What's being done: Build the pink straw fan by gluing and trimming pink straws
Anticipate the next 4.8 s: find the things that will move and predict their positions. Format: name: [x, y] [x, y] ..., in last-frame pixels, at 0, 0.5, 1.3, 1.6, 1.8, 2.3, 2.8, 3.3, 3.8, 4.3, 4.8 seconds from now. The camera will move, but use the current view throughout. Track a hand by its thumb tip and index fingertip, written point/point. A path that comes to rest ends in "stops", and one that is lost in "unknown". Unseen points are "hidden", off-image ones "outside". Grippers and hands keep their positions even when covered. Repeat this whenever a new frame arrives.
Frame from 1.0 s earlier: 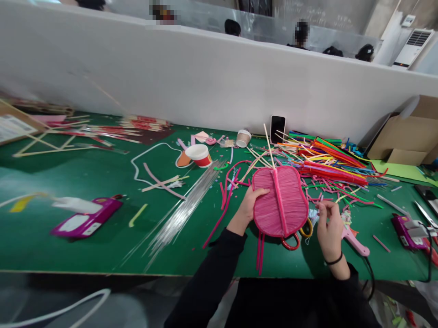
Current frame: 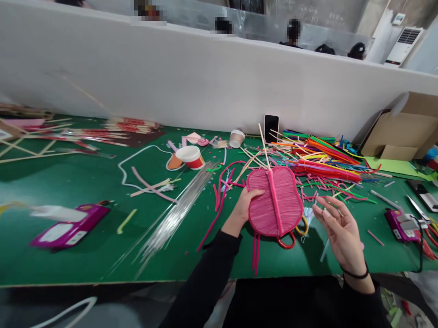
pink straw fan with wooden stick: [274, 201] [274, 201] [274, 201] [274, 202] [275, 202] [274, 203] [279, 207] [280, 209] stops
pink hot glue gun: [341, 226] [341, 226] [341, 226] [341, 226] [340, 226] [356, 219] [327, 197] [309, 200] stops
left hand: [266, 191]/[263, 183] [266, 192]/[263, 184] [265, 191]/[263, 183] [266, 192]/[263, 184] [266, 192]/[263, 184] [265, 191]/[262, 184] [271, 196]/[269, 188] [273, 198]/[271, 187] stops
right hand: [326, 212]/[328, 200] [341, 204]/[332, 209] [342, 203]/[334, 213] [364, 218]/[349, 226] [345, 232]/[348, 222] [353, 229]/[360, 219] [318, 205]/[314, 206] [298, 207]/[295, 194] [298, 206]/[295, 199] stops

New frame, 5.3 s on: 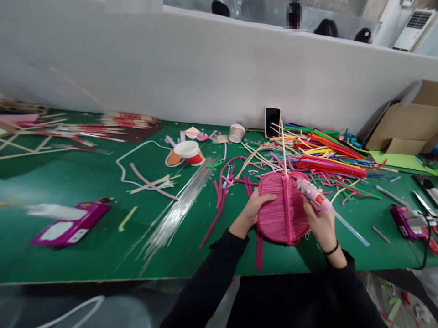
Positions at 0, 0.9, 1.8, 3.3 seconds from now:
pink hot glue gun: [315, 196] [320, 196] [323, 196] [325, 199]
right hand: [305, 202]/[302, 194] [311, 202]/[309, 201] [314, 203]/[310, 188] [316, 204]/[312, 189]

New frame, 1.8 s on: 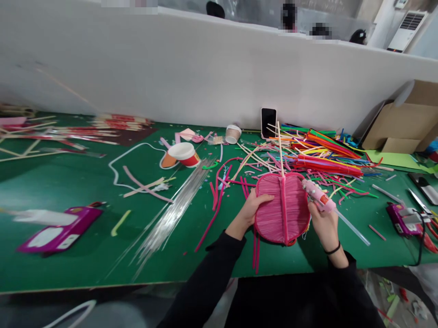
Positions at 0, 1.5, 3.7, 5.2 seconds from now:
pink straw fan with wooden stick: [283, 208] [281, 206] [299, 189] [293, 177]
pink hot glue gun: [320, 196] [322, 199] [363, 200] [303, 173]
left hand: [275, 197]/[271, 188] [274, 195]/[271, 186] [287, 201]/[285, 193] [294, 188]/[293, 182]
right hand: [310, 202]/[306, 188] [312, 204]/[308, 189] [345, 199]/[348, 193] [298, 181]/[307, 185]

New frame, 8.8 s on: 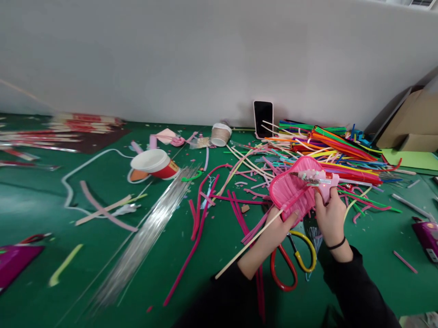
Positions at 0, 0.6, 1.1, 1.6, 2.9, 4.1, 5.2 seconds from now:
pink straw fan with wooden stick: [297, 190] [297, 191] [295, 192] [300, 206] [298, 204] [301, 203] [298, 199]
pink hot glue gun: [320, 180] [321, 180] [323, 178] [339, 183] [333, 184] [345, 181] [361, 183]
left hand: [299, 209]/[299, 198] [300, 209]/[298, 198] [298, 209]/[293, 199] [295, 219]/[291, 207] [293, 219]/[290, 208] [292, 219]/[287, 208] [291, 212]/[286, 203]
right hand: [317, 190]/[320, 190] [320, 190]/[322, 193] [319, 187]/[323, 191] [332, 191]/[340, 196] [330, 194]/[334, 196] [341, 190]/[343, 194] [348, 187]/[357, 194]

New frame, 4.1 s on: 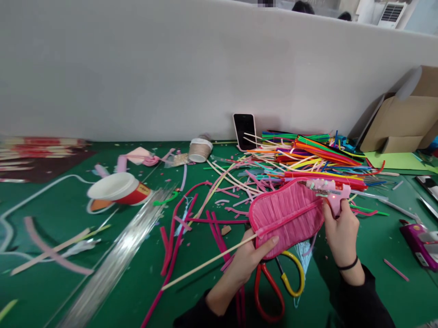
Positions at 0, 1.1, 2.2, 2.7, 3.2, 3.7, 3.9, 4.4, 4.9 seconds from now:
pink straw fan with wooden stick: [287, 218] [284, 214] [286, 216] [285, 215] [284, 215] [271, 206] [270, 212] [262, 197] [247, 194]
pink hot glue gun: [330, 190] [346, 192] [335, 192] [336, 190] [336, 190] [343, 192] [340, 189] [325, 195] [325, 187]
left hand: [277, 237]/[274, 224] [275, 231]/[272, 219] [278, 233]/[276, 221] [276, 231]/[273, 217] [276, 231]/[274, 219] [262, 220]/[255, 211] [247, 214]/[239, 203] [264, 208]/[255, 197] [250, 206]/[242, 190]
right hand: [326, 201]/[329, 204] [333, 196]/[343, 202] [328, 201]/[334, 206] [331, 201]/[335, 207] [332, 202]/[334, 204] [324, 198]/[338, 208] [316, 205]/[319, 201] [304, 209]/[308, 209] [315, 201]/[335, 197]

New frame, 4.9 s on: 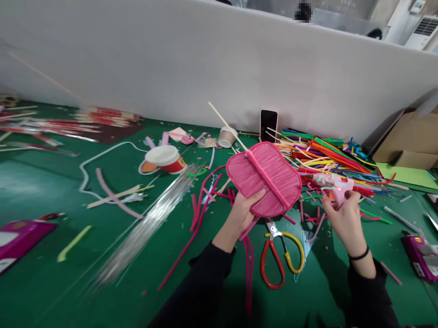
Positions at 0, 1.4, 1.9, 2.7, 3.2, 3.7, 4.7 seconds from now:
pink straw fan with wooden stick: [265, 179] [269, 184] [269, 184] [269, 185] [270, 186] [255, 177] [253, 178]
pink hot glue gun: [334, 185] [318, 196] [321, 195] [327, 193] [343, 189] outside [365, 246]
left hand: [267, 189]/[260, 176] [270, 191]/[262, 178] [270, 193]/[261, 180] [270, 194]/[261, 179] [270, 193]/[262, 180] [256, 181]/[249, 172] [245, 178]/[243, 174]
right hand: [323, 196]/[342, 195] [325, 208]/[326, 194] [329, 205]/[330, 193] [337, 203]/[336, 192] [334, 196]/[348, 195] outside [337, 189]/[335, 191]

